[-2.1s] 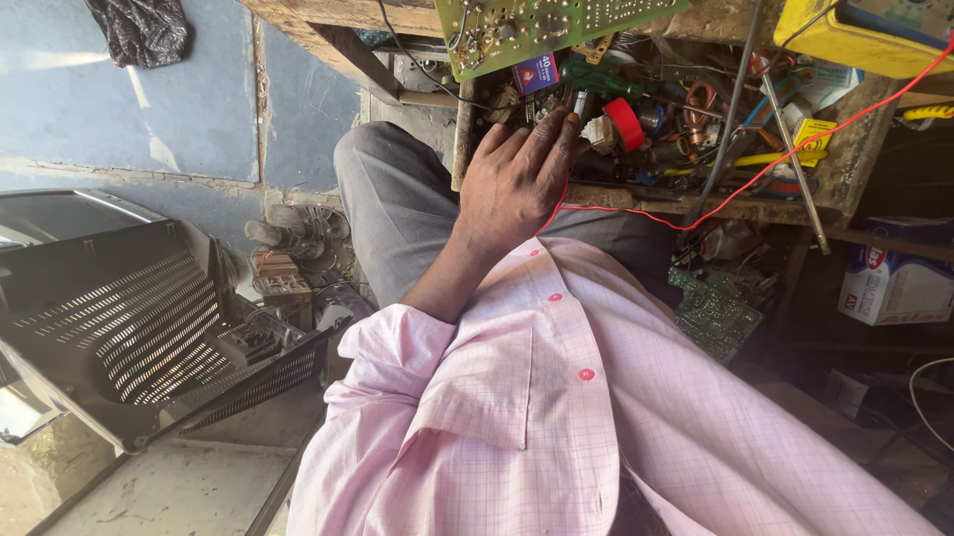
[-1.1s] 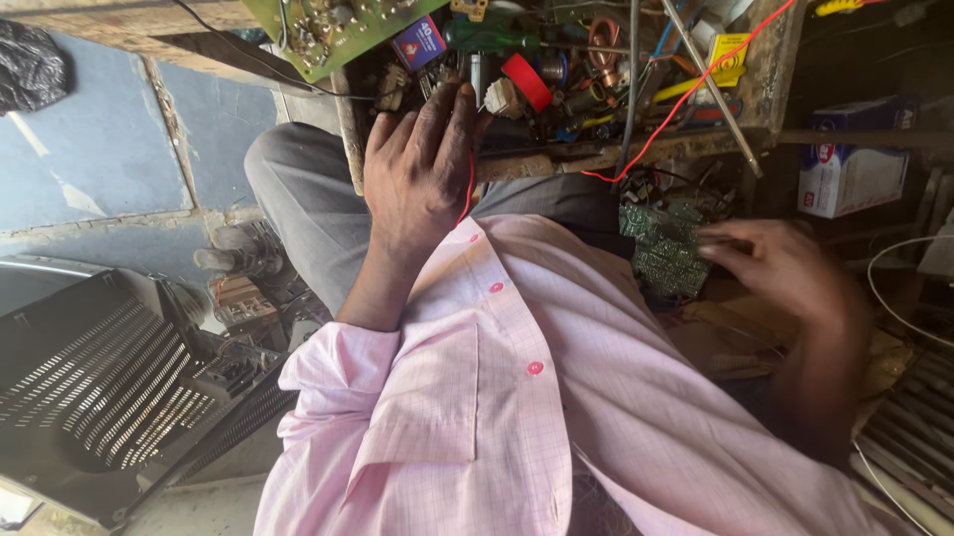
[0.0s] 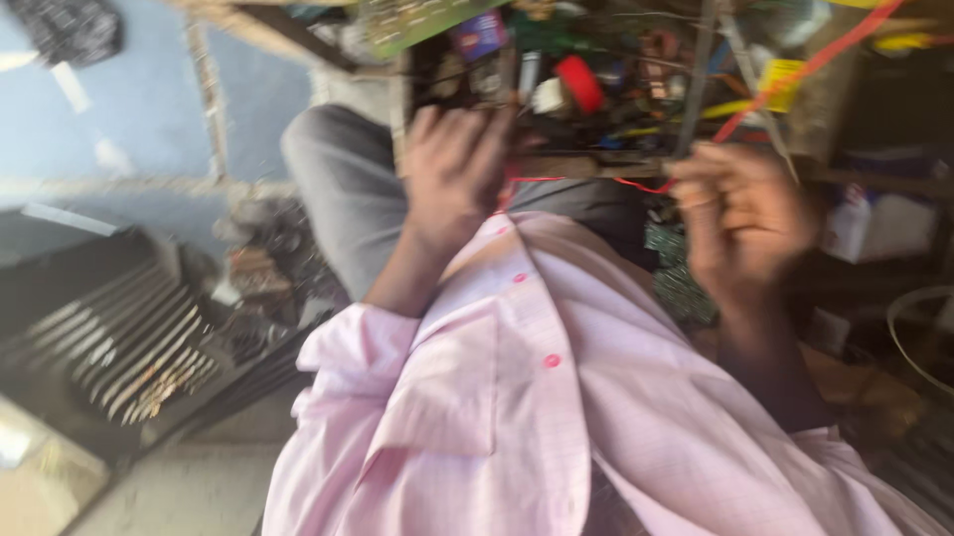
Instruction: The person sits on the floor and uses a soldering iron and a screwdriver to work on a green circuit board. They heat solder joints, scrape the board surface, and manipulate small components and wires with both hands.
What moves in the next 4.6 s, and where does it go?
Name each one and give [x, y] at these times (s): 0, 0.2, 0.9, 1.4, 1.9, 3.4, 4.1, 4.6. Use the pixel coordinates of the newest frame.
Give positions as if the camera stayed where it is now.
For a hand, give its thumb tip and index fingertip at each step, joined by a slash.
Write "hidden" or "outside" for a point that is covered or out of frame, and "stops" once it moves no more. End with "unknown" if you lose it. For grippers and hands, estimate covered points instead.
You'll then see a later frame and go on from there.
red multimeter test probe: [537, 133] [555, 145] [519, 9] outside outside outside outside [581, 62]
left hand: [526, 149]/[512, 106] [529, 187]/[533, 125] [434, 107]/[349, 75] [438, 110]/[384, 64] [445, 100]/[394, 53] [440, 92]/[387, 44] [437, 90]/[383, 44] [434, 91]/[378, 41]
right hand: [701, 183]/[716, 152] [552, 199]/[565, 128] [549, 55]/[536, 29] [550, 29]/[522, 8] [561, 14]/outside outside outside [618, 105]/[620, 85]

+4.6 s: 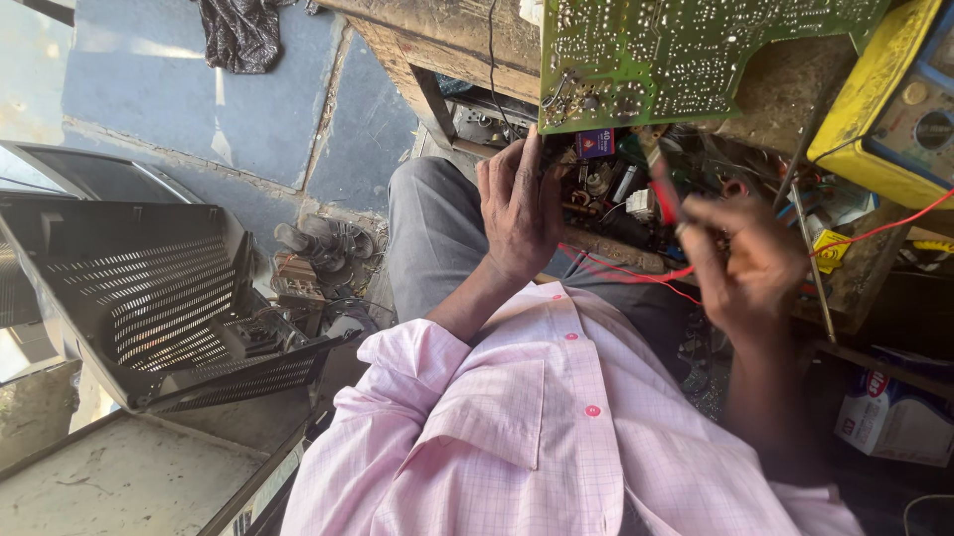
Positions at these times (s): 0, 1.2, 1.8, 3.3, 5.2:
large green circuit board: [686, 49] [678, 64] [690, 81] [708, 34] [669, 80]
red multimeter test probe: [662, 182] [618, 225] stops
left hand: [551, 169]/[532, 124] [538, 153]/[529, 132] [541, 154]/[537, 137] [533, 135]/[538, 112] [559, 212]/[562, 189]
right hand: [689, 216]/[695, 202] [704, 139]/[723, 112] [708, 149]/[733, 121] [707, 142]/[752, 108] outside

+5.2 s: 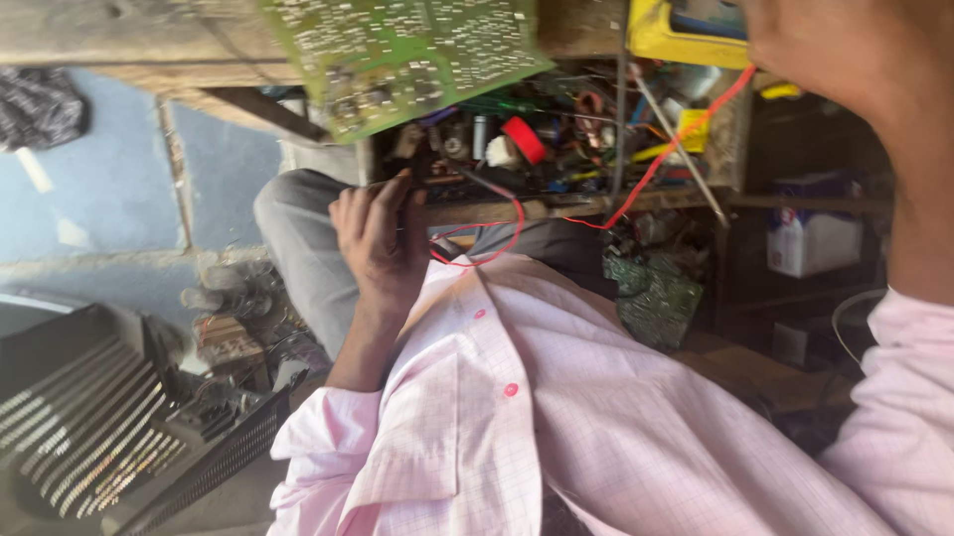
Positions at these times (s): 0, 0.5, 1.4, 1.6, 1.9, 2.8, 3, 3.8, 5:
large green circuit board: [410, 52] [410, 52] [456, 25] [465, 21] [490, 27] [509, 29] [513, 28] [513, 20] [508, 28]
left hand: [419, 194]/[408, 173] [379, 159]/[356, 133] [371, 143]/[372, 121] [376, 138]/[385, 114] [415, 112]/[418, 86] [438, 75]/[438, 58] [439, 69]/[439, 42] [459, 50]/[435, 0] [449, 59]/[442, 20]
right hand: [787, 6]/[797, 9] [743, 91]/[752, 88] [461, 103]/[473, 94] [478, 101]/[489, 96] [484, 106]/[500, 95] [497, 111]/[518, 101] [498, 111]/[519, 101] [510, 105]/[527, 93] [504, 116]/[522, 101]

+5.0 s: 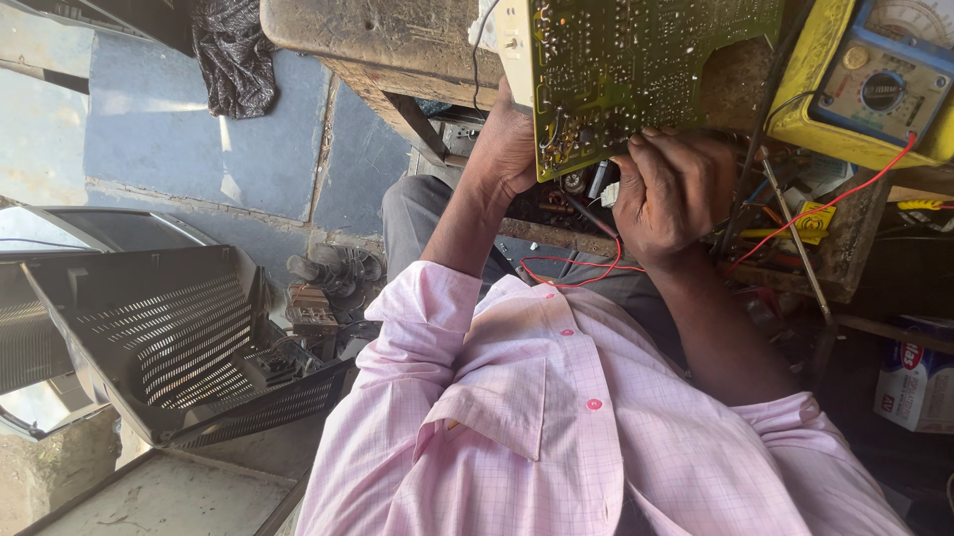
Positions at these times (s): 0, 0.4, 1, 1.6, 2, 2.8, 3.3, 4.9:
large green circuit board: [641, 67] [642, 69] [639, 69] [633, 59] [627, 54] [629, 69] [586, 83] [632, 57]
left hand: [580, 98]/[583, 67] [578, 92]/[585, 70] [575, 88]/[583, 68] [576, 102]/[571, 60] [576, 98]/[564, 48] [576, 95]/[560, 48] [519, 71]/[543, 58] [577, 80]/[555, 33]
right hand: [616, 148]/[635, 139] [617, 147]/[636, 138] [615, 146]/[635, 139] [612, 151]/[631, 140] [608, 150]/[629, 143] [611, 149]/[632, 141] [610, 150]/[626, 142] outside

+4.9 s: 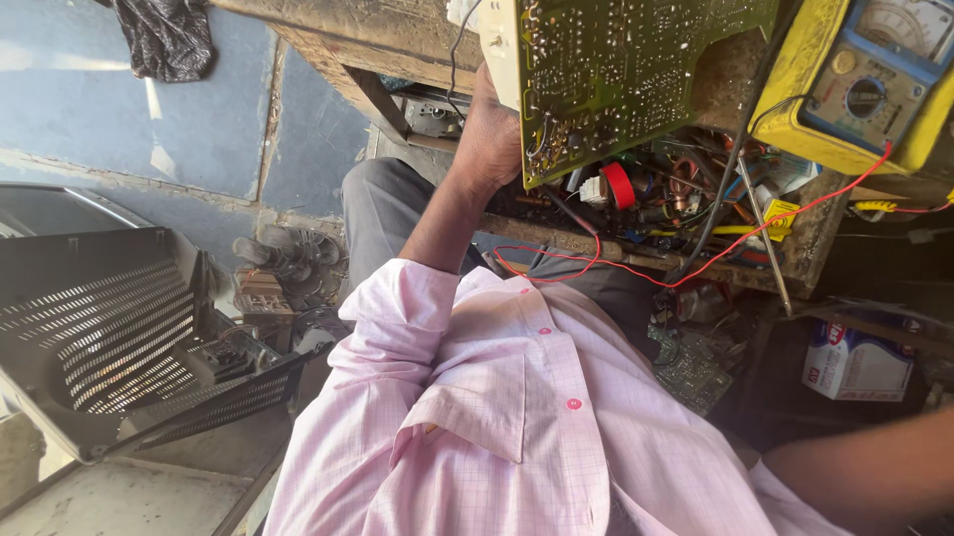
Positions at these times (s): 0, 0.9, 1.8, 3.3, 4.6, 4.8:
soldering iron: hidden [783, 106] [806, 75] [784, 85] [783, 105] [778, 105]
left hand: [571, 95]/[547, 42] [568, 90]/[567, 69] [570, 93]/[562, 60] [573, 96]/[574, 69] stops
right hand: outside [880, 111]/[859, 129] [889, 73]/[887, 82] [863, 83]/[872, 84] [872, 112]/[855, 130] [872, 106]/[853, 128]

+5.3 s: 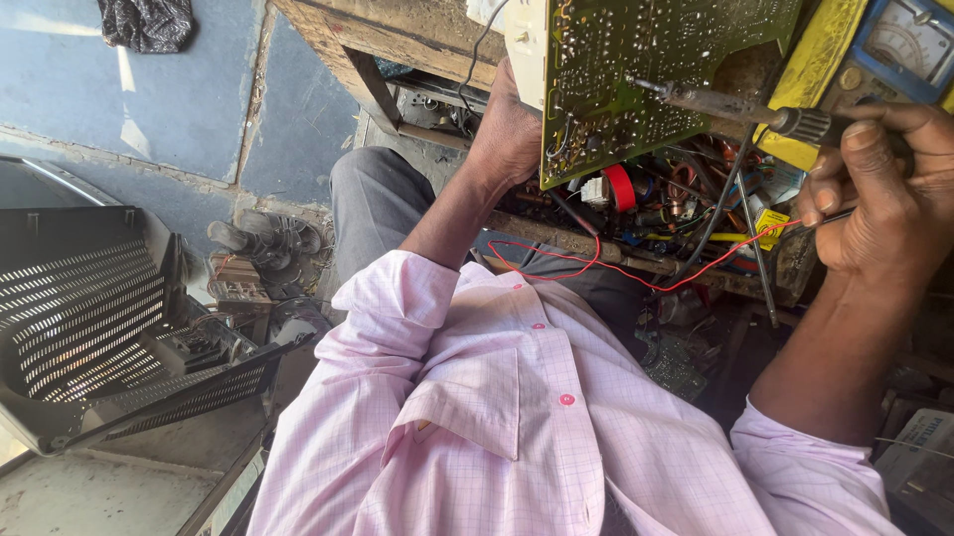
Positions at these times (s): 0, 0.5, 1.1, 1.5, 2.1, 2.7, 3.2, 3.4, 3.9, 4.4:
large green circuit board: [650, 71] [651, 71] [652, 69] [647, 74] [648, 76] [646, 73] [629, 85] [557, 78] [562, 87] [580, 128]
soldering iron: [790, 121] [793, 126] [791, 130] [775, 141] [771, 148] [794, 153] hidden hidden hidden hidden
left hand: [597, 105]/[590, 69] [606, 113]/[591, 60] [602, 103]/[596, 54] [594, 105]/[590, 57] [589, 103]/[584, 57] [591, 103]/[589, 58] [543, 83]/[555, 63] [478, 94]/[526, 94] [492, 102]/[527, 98] [532, 103]/[542, 98]
right hand: [861, 126]/[859, 138] [859, 132]/[855, 141] [854, 133]/[847, 149] [838, 144]/[828, 156] [829, 158]/[821, 172] [861, 168]/[834, 184] [947, 240]/[916, 238] outside outside [836, 203]/[907, 191]

